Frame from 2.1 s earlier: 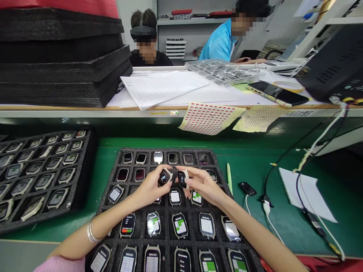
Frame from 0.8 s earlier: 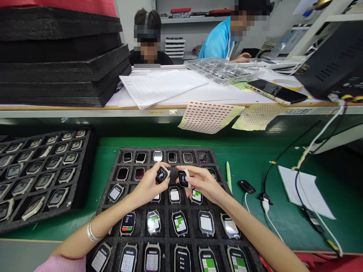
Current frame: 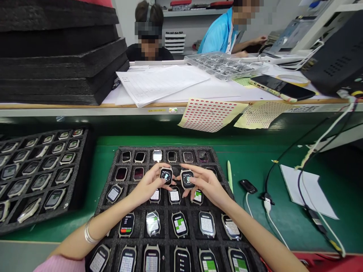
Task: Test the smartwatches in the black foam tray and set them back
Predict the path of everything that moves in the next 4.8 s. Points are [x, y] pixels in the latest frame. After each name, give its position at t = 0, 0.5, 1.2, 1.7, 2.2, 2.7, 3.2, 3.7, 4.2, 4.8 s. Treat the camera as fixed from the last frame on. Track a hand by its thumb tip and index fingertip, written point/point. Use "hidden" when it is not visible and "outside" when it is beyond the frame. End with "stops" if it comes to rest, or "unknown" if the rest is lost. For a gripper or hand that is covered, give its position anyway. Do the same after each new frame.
silver smartwatch: [166, 176] [163, 174] [152, 172] [156, 182] [147, 168] [151, 173] [151, 176] [152, 177] [151, 175] [152, 173]
silver smartwatch: hidden hidden hidden hidden [167, 170] [167, 175] [168, 176] [168, 179] [167, 177] [167, 176]
left hand: [167, 179]/[170, 167] [169, 180]/[168, 167] [159, 174]/[160, 163] [162, 185]/[166, 167] [155, 169]/[153, 154] [158, 174]/[160, 160] [157, 179]/[161, 167] [157, 179]/[162, 167] [157, 179]/[161, 166] [159, 178]/[159, 160]
right hand: [188, 177]/[180, 163] [185, 187]/[180, 162] [157, 172]/[156, 170] [161, 173]/[156, 175] [167, 169]/[162, 157] [170, 174]/[161, 162] [173, 176]/[163, 165] [172, 178]/[161, 168] [171, 177]/[161, 167] [172, 173]/[162, 164]

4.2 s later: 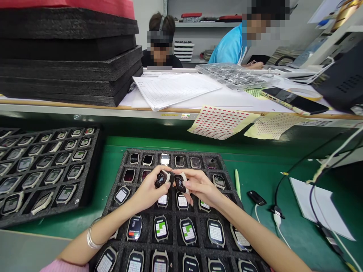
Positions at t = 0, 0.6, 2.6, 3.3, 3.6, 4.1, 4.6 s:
silver smartwatch: [162, 179] [163, 176] hidden [143, 172] [145, 176] stops
silver smartwatch: [180, 182] [179, 180] [176, 176] stops
silver smartwatch: [146, 175] [146, 175] hidden [163, 168] [165, 173] [165, 175] [165, 176]
right hand: [183, 182]/[172, 171] [184, 178]/[174, 168] [144, 175]/[142, 178] [165, 167]/[160, 156] [168, 172]/[159, 159] [168, 174]/[159, 163] [167, 175]/[159, 165]

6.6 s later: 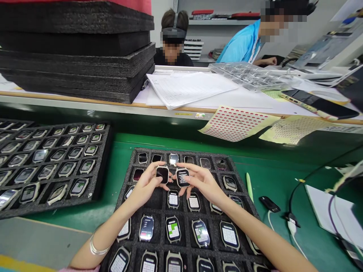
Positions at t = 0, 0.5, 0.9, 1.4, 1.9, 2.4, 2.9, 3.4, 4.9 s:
silver smartwatch: [162, 175] [152, 167] [129, 170] [126, 167] [144, 162] [145, 167] [146, 169] [141, 166] [147, 166]
silver smartwatch: [183, 178] [175, 175] [173, 174] [170, 174] [167, 174] stops
silver smartwatch: [137, 175] [141, 172] [144, 170] [148, 168] [164, 160] [162, 167] [162, 168] [161, 169] [164, 167]
left hand: [164, 176]/[166, 163] [158, 171]/[156, 157] [138, 169]/[136, 157] [134, 168]/[133, 157] [152, 163]/[150, 149] [152, 168]/[153, 157] [152, 171]/[154, 160] [147, 167]/[148, 156] [148, 167]/[152, 156]
right hand: [183, 176]/[176, 163] [175, 183]/[170, 168] [143, 177]/[142, 175] [142, 168]/[142, 165] [165, 162]/[159, 150] [166, 166]/[157, 155] [166, 168]/[157, 156] [164, 169]/[156, 159] [166, 168]/[160, 154]

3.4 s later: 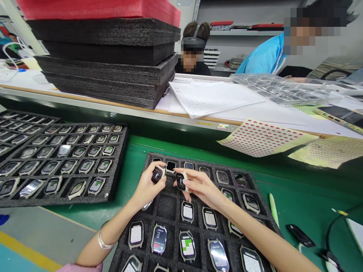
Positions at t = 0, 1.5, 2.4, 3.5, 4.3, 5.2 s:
silver smartwatch: [158, 175] [164, 175] [155, 167] [156, 172] [157, 177] [156, 175]
silver smartwatch: [181, 181] [183, 179] [169, 182] stops
silver smartwatch: [156, 161] [156, 161] hidden [178, 168] [178, 174] [176, 174]
left hand: [164, 176]/[165, 165] [165, 176]/[169, 165] [158, 168]/[158, 157] [163, 175]/[160, 157] [164, 180]/[166, 166] [164, 179]/[165, 163]
right hand: [183, 181]/[174, 169] [185, 180]/[177, 164] [166, 185]/[162, 171] [181, 165]/[175, 156] [183, 174]/[173, 163] [180, 174]/[172, 162]

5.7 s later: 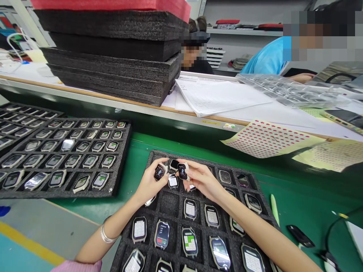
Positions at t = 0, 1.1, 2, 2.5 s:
silver smartwatch: [183, 172] [186, 173] [161, 160] [162, 160]
left hand: [168, 174]/[169, 160] [164, 175]/[170, 160] [167, 175]/[168, 164] [164, 183]/[163, 163]
right hand: [186, 171]/[178, 158] [188, 173]/[180, 160] [161, 165]/[158, 152] [189, 166]/[188, 166]

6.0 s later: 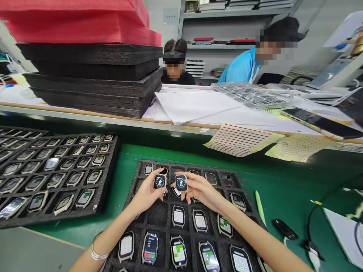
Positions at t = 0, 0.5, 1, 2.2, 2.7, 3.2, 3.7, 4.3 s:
silver smartwatch: [181, 183] [185, 185] [186, 186] [177, 173] stops
silver smartwatch: hidden hidden hidden [192, 175] [188, 179] [187, 185] [186, 187] [186, 188]
left hand: [166, 187]/[165, 170] [167, 188]/[170, 174] [168, 189]/[170, 175] [167, 184]/[165, 171] [168, 186]/[165, 170] [168, 188]/[167, 176] stops
right hand: [185, 181]/[176, 173] [187, 190]/[178, 171] [184, 190]/[178, 172] [191, 175]/[191, 171] [187, 179]/[183, 168] [191, 183]/[181, 171] [190, 187]/[180, 176] [189, 187]/[179, 176]

